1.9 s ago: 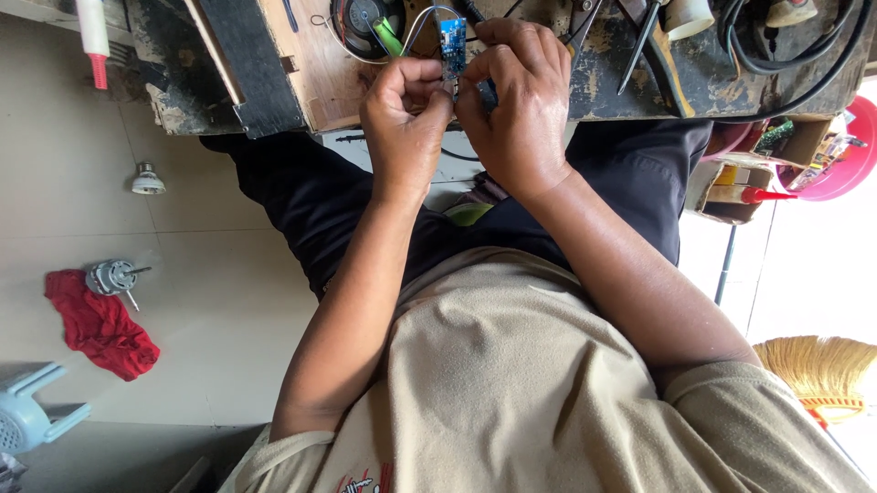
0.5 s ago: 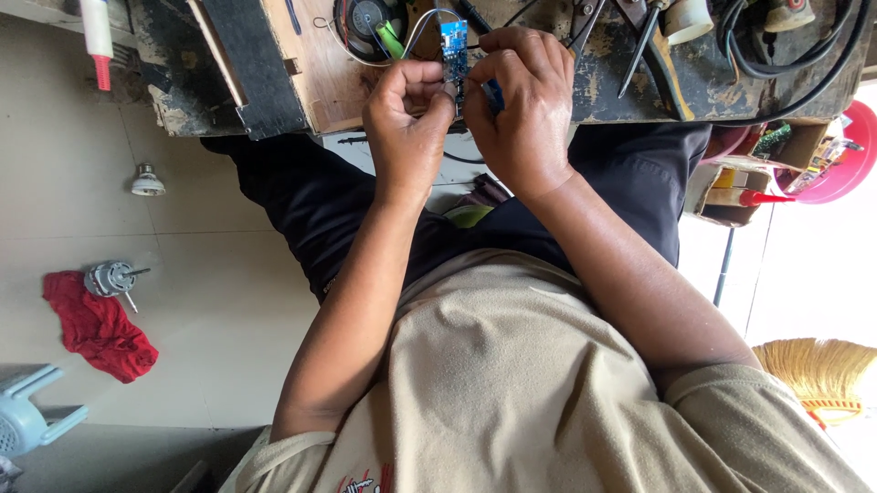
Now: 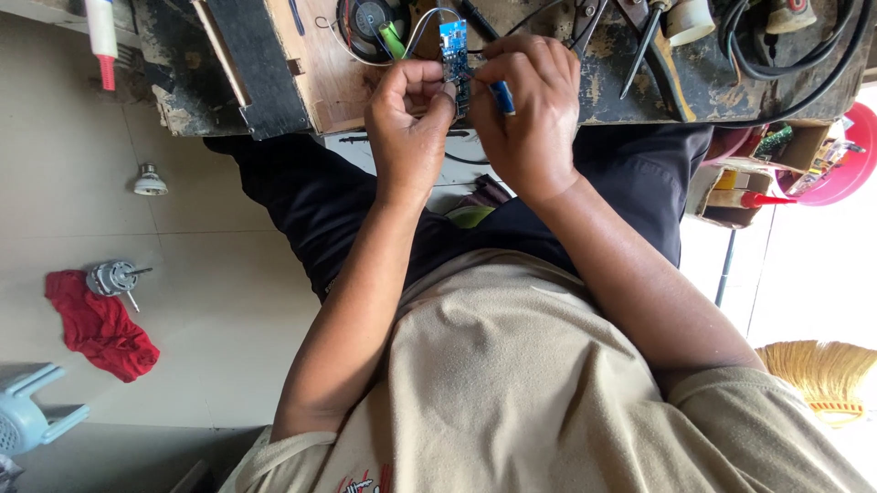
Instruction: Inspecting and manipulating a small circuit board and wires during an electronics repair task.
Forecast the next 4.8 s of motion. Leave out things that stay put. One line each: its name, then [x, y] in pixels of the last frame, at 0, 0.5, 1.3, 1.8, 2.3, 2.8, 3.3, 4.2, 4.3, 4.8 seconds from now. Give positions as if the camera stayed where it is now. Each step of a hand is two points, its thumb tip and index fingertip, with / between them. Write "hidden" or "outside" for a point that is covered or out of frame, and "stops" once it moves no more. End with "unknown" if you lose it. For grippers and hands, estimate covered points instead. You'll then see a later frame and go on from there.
small blue circuit board: [454, 53] [453, 53] [451, 59] [444, 54] [444, 57] [429, 56] [421, 65] [430, 63] stops
blue cylindrical battery: [503, 97] [512, 106] [495, 65] [482, 81] [491, 94] [472, 102] [468, 85] [482, 85] [478, 80] [520, 62]
thin black cable with red wire tip: [526, 19] [526, 19] [532, 14] [541, 46] stops
left hand: [451, 87]/[445, 76] [450, 85]/[443, 73] [447, 85]/[440, 72] [443, 81]/[434, 70] [442, 79]/[431, 74] [423, 78]/[416, 70] [420, 87]/[412, 77] [426, 85]/[422, 75] stops
right hand: [482, 80]/[481, 83] [490, 85]/[487, 88] [517, 36]/[514, 43] [494, 82]/[501, 79] [503, 91]/[506, 85] [471, 113]/[474, 102] [463, 106]/[469, 110] [480, 99]/[480, 106] [474, 95]/[480, 97] [469, 97]/[465, 94]

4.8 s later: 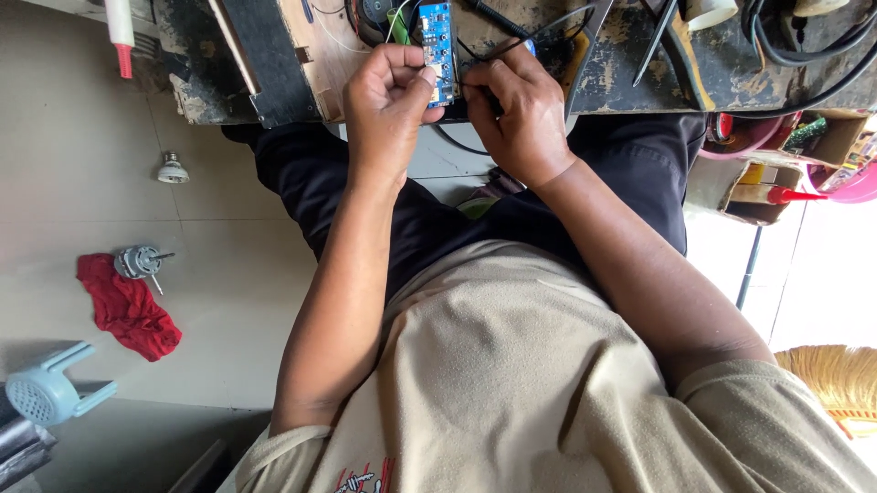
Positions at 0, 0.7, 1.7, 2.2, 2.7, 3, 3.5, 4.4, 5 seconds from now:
small blue circuit board: [437, 49] [438, 50] [476, 81] [483, 86] [455, 43] [441, 34] [437, 35] [442, 39] [443, 44]
blue cylindrical battery: [525, 47] [526, 48] hidden hidden hidden hidden hidden [482, 25] [482, 25]
left hand: [432, 72]/[428, 61] [429, 74]/[431, 62] [462, 101]/[462, 95] [465, 109]/[468, 100] [434, 73]/[433, 72] [422, 69]/[420, 68] [418, 69]/[417, 70] [421, 71]/[422, 73] [424, 74]/[424, 74]
right hand: [473, 84]/[469, 80] [478, 85]/[470, 88] [488, 115]/[486, 115] [484, 115]/[490, 108] [459, 73]/[472, 79] [449, 64]/[460, 69] [448, 80]/[456, 79] [450, 88]/[457, 84] [459, 100]/[451, 98]

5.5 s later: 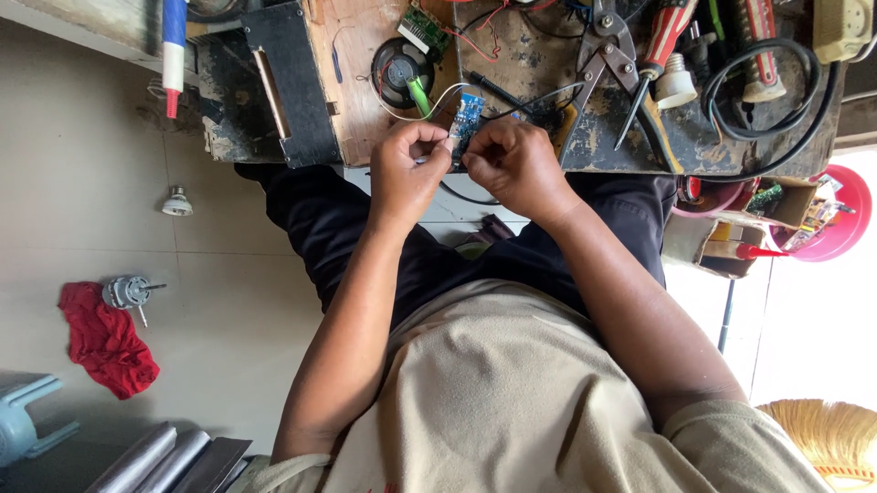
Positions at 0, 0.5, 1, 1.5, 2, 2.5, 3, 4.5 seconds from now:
blue cylindrical battery: [507, 116] [507, 116] [507, 116] [507, 116] [507, 116] [507, 116] [496, 134] [503, 115]
right hand: [470, 159]/[474, 159] [472, 157]/[476, 158] [471, 160]/[475, 161] [472, 165]/[473, 166] [468, 161]/[471, 163] [473, 155]/[476, 153] [484, 157]/[500, 152] [479, 143]/[486, 152]

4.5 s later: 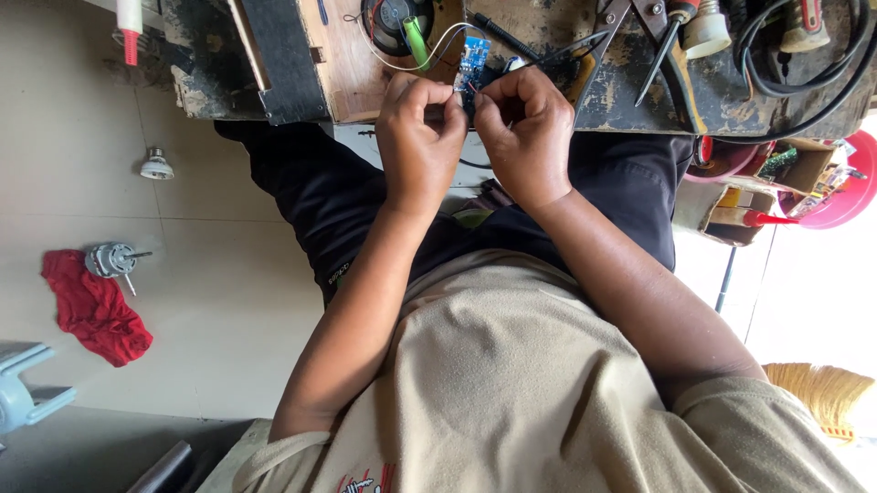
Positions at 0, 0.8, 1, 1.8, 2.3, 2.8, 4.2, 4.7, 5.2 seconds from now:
thin black cable with red wire tip: [551, 55] [557, 46] [558, 45] [556, 39] [557, 40] [556, 40] [556, 40] [559, 38] [558, 28]
right hand: [485, 97]/[492, 107] [487, 93]/[492, 105] [487, 95]/[493, 106] [492, 90]/[495, 102] [494, 94]/[496, 107] [493, 94]/[495, 107] [494, 90]/[498, 104] [504, 78]/[507, 95] [498, 73]/[506, 92]

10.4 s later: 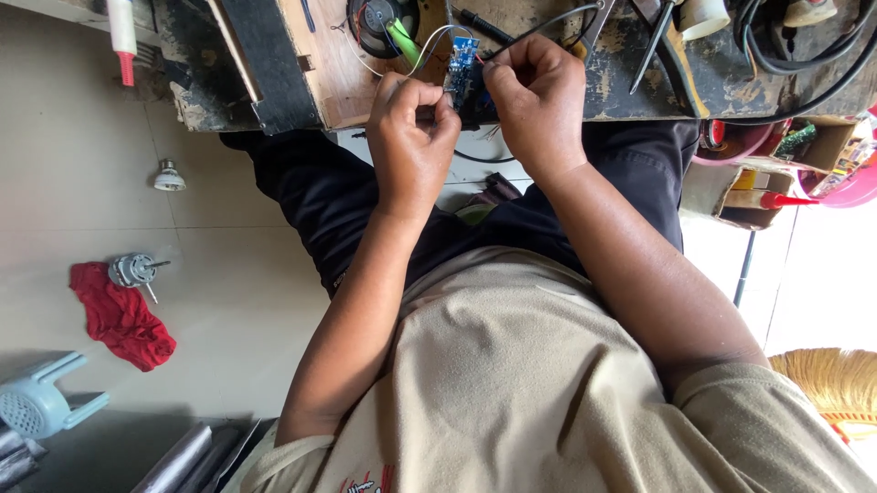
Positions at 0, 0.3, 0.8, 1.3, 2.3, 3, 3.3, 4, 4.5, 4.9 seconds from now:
thin black cable with red wire tip: [547, 22] [547, 22] [543, 34] [545, 51] [543, 34] [542, 33] [543, 31] [541, 35] [542, 31] [540, 28]
right hand: [490, 60]/[506, 86] [489, 62]/[503, 86] [490, 68]/[502, 90] [487, 83]/[488, 94] [489, 73]/[494, 87] stops

